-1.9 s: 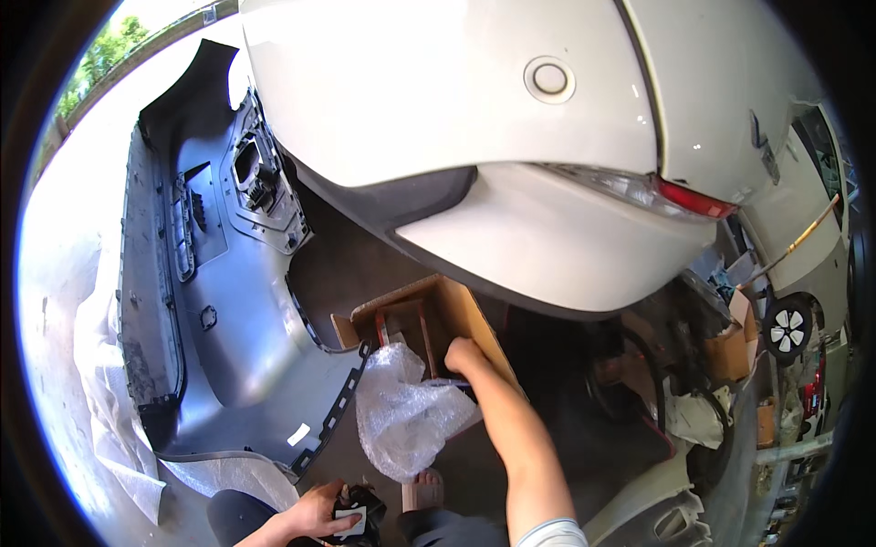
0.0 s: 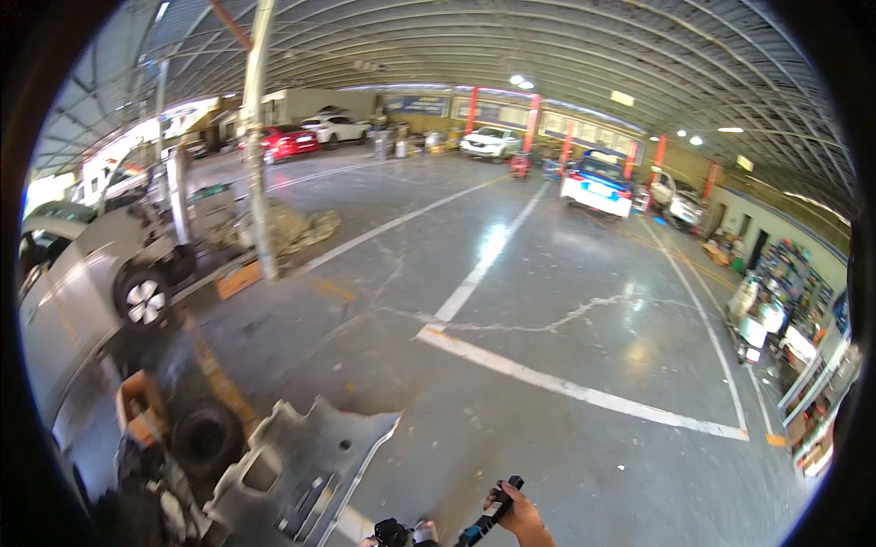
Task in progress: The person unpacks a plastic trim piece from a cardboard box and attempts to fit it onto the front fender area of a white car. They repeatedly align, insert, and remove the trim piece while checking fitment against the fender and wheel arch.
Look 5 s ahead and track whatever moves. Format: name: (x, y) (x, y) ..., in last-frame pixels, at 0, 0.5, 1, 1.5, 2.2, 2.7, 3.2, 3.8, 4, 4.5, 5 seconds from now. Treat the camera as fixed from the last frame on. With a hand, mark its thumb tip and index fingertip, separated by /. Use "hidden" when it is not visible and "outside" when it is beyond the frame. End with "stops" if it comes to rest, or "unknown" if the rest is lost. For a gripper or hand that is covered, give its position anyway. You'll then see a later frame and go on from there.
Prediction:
long black plastic trim strip: (490, 516) (444, 369) (419, 279) (390, 253) (350, 210) (329, 203) (318, 200) (334, 183) (328, 187) (301, 203) (270, 218)
black metal bracket with white label: (391, 535) (434, 356) (376, 314) (358, 250) (326, 225) (314, 211) (303, 208) (320, 190) hidden hidden hidden
left hand: (374, 540)/(389, 539) (430, 358)/(437, 358) (373, 314)/(381, 314) (353, 249)/(358, 249) (327, 225)/(330, 229) (313, 211)/(315, 213) (303, 209)/(305, 210) (320, 190)/(322, 192) (321, 194)/(321, 196) (302, 200)/(302, 202) (278, 224)/(275, 229)
right hand: (503, 486)/(501, 486) (490, 378)/(483, 384) (420, 282)/(424, 288) (387, 256)/(391, 260) (349, 213)/(349, 215) (328, 206)/(329, 206) (316, 202)/(317, 204) (333, 186)/(333, 187) (328, 190)/(328, 191) (303, 207)/(305, 208) (271, 221)/(274, 220)

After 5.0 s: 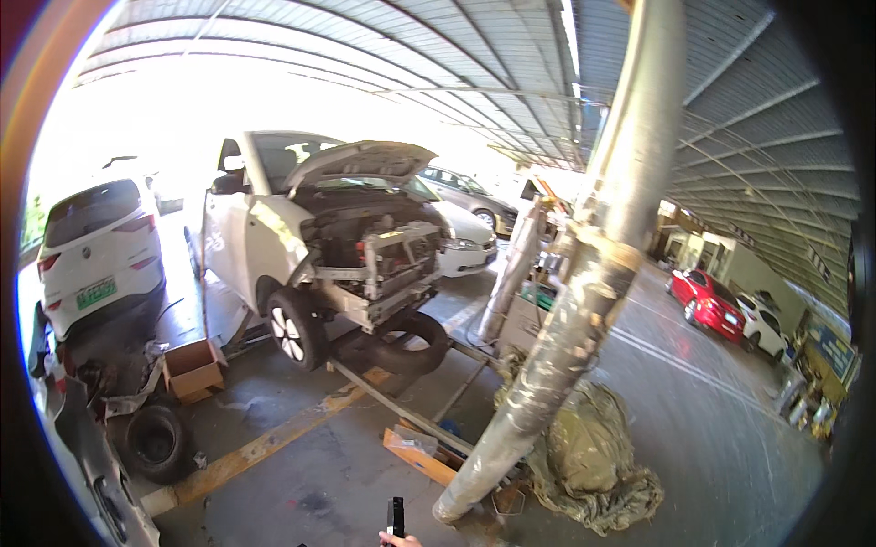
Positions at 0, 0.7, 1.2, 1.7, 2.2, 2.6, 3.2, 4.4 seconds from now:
long black plastic trim strip: (396, 524) (296, 377) (295, 296) (298, 293) (306, 313) (295, 301) (299, 279) (301, 300)
black metal bracket with white label: hidden (238, 454) (243, 358) (252, 339) (281, 342) (297, 325) (298, 313) hidden
gray metal bracket: hidden (224, 444) (236, 344) (247, 330) (263, 329) (276, 329) (293, 329) hidden
left hand: outside (227, 448)/(236, 445) (238, 348)/(243, 353) (248, 332)/(251, 337) (280, 338)/(284, 339) (299, 320)/(302, 322) (297, 302)/(302, 309) (288, 384)/(295, 388)
right hand: (380, 533)/(385, 539) (294, 378)/(295, 382) (297, 299)/(293, 295) (295, 295)/(299, 288) (298, 315)/(305, 308) (302, 299)/(302, 296) (303, 285)/(296, 280) (306, 294)/(302, 291)

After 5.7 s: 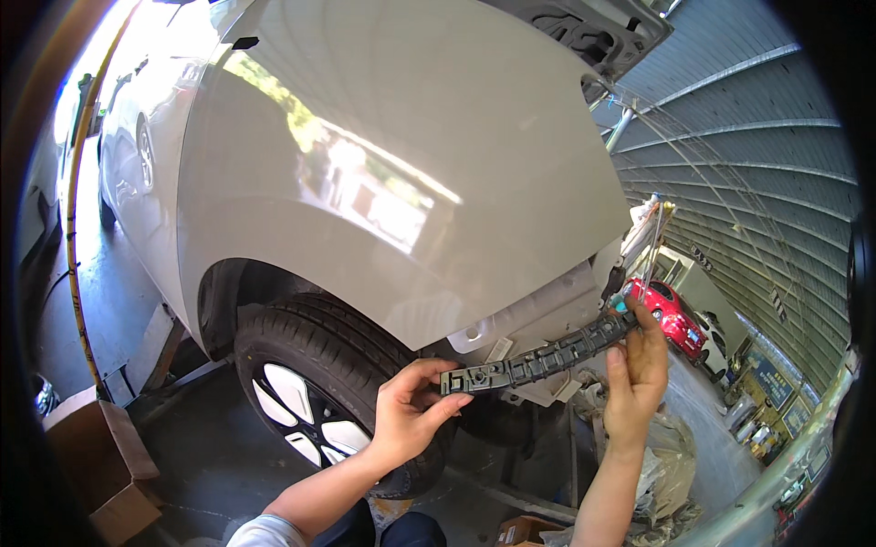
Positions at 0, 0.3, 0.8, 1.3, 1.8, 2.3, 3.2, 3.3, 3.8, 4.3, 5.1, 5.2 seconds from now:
long black plastic trim strip: (542, 361) (535, 337) (526, 330) (529, 312) (536, 305) (537, 306) (534, 310) (534, 312) (525, 310) (527, 310) (537, 300) (540, 302)
left hand: (463, 399)/(453, 369) (452, 380)/(427, 358) (450, 381)/(421, 362) (441, 368)/(421, 347) (456, 370)/(436, 340) (457, 371)/(426, 340) (452, 367)/(430, 334) (450, 367)/(430, 334) (439, 367)/(426, 339) (445, 369)/(428, 338) (458, 362)/(425, 323) (461, 362)/(428, 324)
right hand: (615, 350)/(640, 307) (608, 317)/(628, 277) (594, 308)/(617, 263) (592, 295)/(616, 260) (601, 277)/(624, 251) (609, 277)/(632, 251) (598, 292)/(628, 259) (597, 295)/(626, 261) (584, 300)/(622, 261) (589, 298)/(622, 258) (601, 287)/(631, 252) (605, 288)/(633, 251)

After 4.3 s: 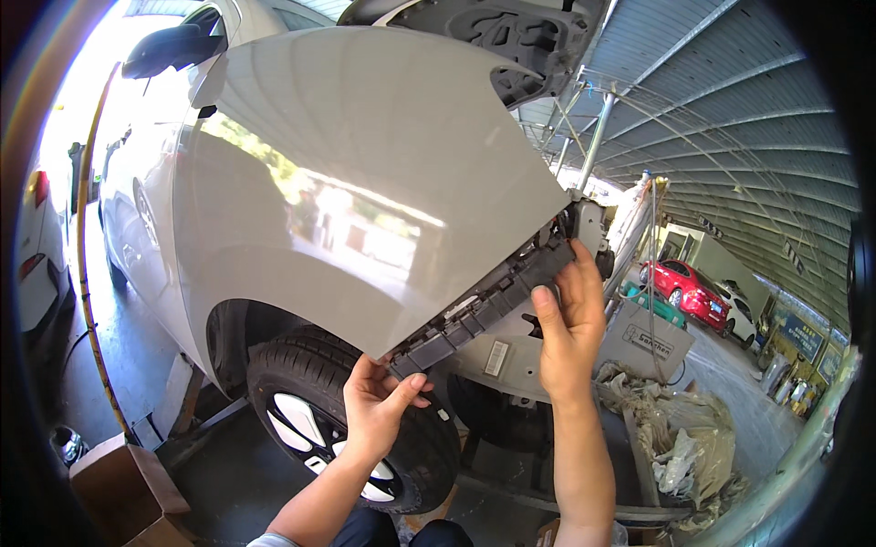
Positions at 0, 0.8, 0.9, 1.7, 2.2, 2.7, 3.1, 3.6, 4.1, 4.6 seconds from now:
long black plastic trim strip: (485, 312) (492, 300) stops
left hand: (419, 378)/(403, 352) (428, 370)/(397, 338) (430, 370)/(399, 338) (434, 366)/(412, 342) (424, 365)/(419, 353) (434, 377)/(421, 351) (434, 370)/(420, 340) (429, 366)/(417, 341) (435, 378)/(421, 336) (434, 375)/(416, 338)
right hand: (539, 289)/(574, 242) (551, 276)/(584, 234) (554, 276)/(585, 232) (558, 271)/(585, 231) (556, 276)/(583, 236) (558, 267)/(584, 227) (557, 270)/(584, 231) (559, 267)/(584, 229) (558, 260)/(583, 220) (556, 261)/(582, 222)

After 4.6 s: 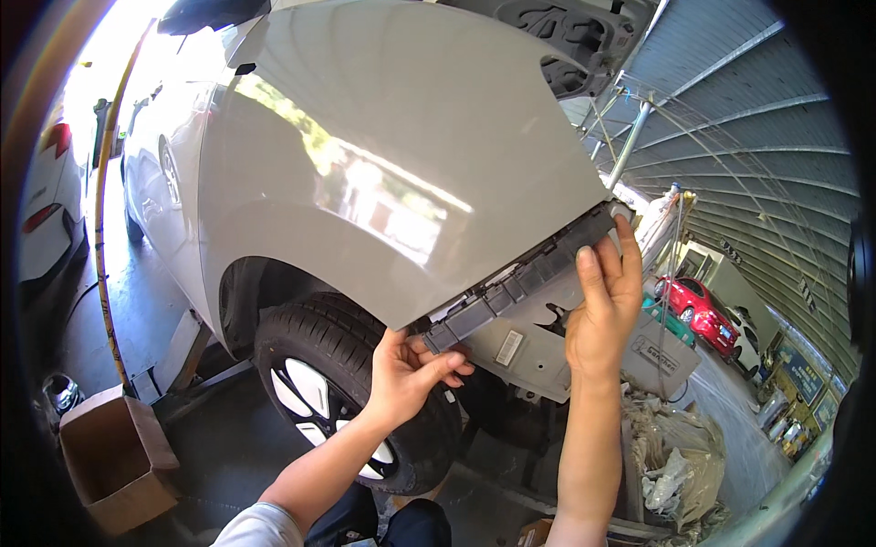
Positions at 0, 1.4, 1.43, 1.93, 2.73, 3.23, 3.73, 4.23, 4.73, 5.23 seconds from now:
long black plastic trim strip: (521, 280) (530, 269) (529, 269) (565, 374) (227, 494) (148, 532) (115, 490) (99, 477) (128, 465) hidden
gray metal bracket: hidden hidden hidden hidden hidden hidden hidden hidden (328, 487) (390, 447)
left hand: (449, 353)/(435, 313) (426, 334)/(427, 329) (428, 336)/(428, 329) (476, 432)/(469, 402) (276, 515)/(266, 511) (177, 538)/(177, 542) (133, 496)/(134, 499) (122, 485)/(110, 477) (282, 507)/(277, 482) (358, 492)/(361, 476)
right hand: (587, 251)/(615, 217) (591, 230)/(596, 208) (592, 231)/(600, 212) (597, 357)/(600, 324) (361, 515)/(348, 483) outside/(356, 529) outside/(350, 538) outside (344, 513)/(342, 488) (407, 480)/(421, 451)

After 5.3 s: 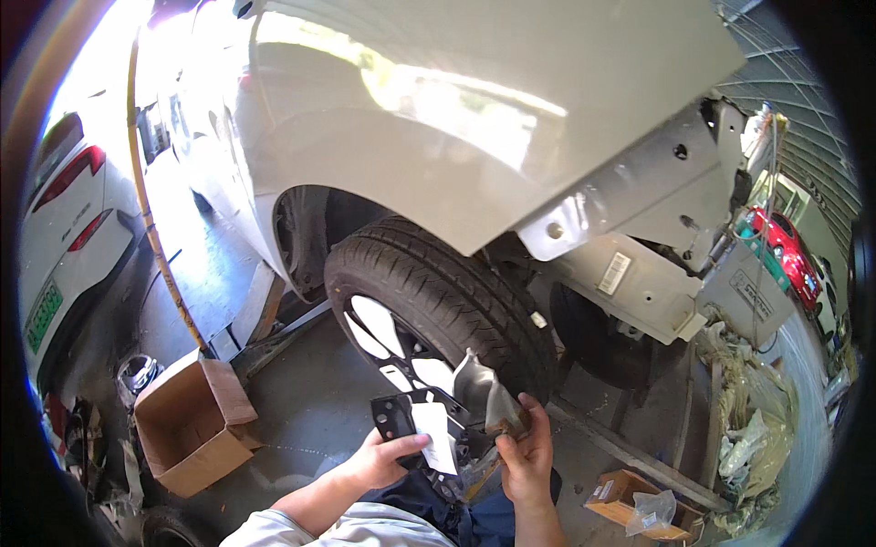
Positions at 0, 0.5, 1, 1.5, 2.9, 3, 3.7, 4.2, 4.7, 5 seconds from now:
black metal bracket with white label: (427, 435) (504, 328) (527, 331) (588, 347) (620, 337) (611, 342) (593, 308) (617, 282) (629, 293) (616, 265)
gray metal bracket: (486, 395) (565, 402) hidden hidden hidden hidden hidden hidden hidden hidden
left hand: (426, 452)/(431, 424) (485, 353)/(496, 314) (517, 334)/(531, 306) (559, 343)/(567, 307) (561, 339)/(567, 317) (555, 326)/(561, 310) (533, 295)/(551, 298) (576, 314)/(580, 301) (623, 362)/(640, 335) (611, 342)/(627, 315)
right hand: (503, 438)/(524, 400) (574, 432)/(595, 404) (494, 476)/(490, 477) (585, 404)/(590, 393) (650, 342)/(636, 325) (657, 352)/(646, 327) (646, 329)/(642, 313) (663, 290)/(656, 273) (655, 283)/(618, 248) (652, 282)/(632, 249)

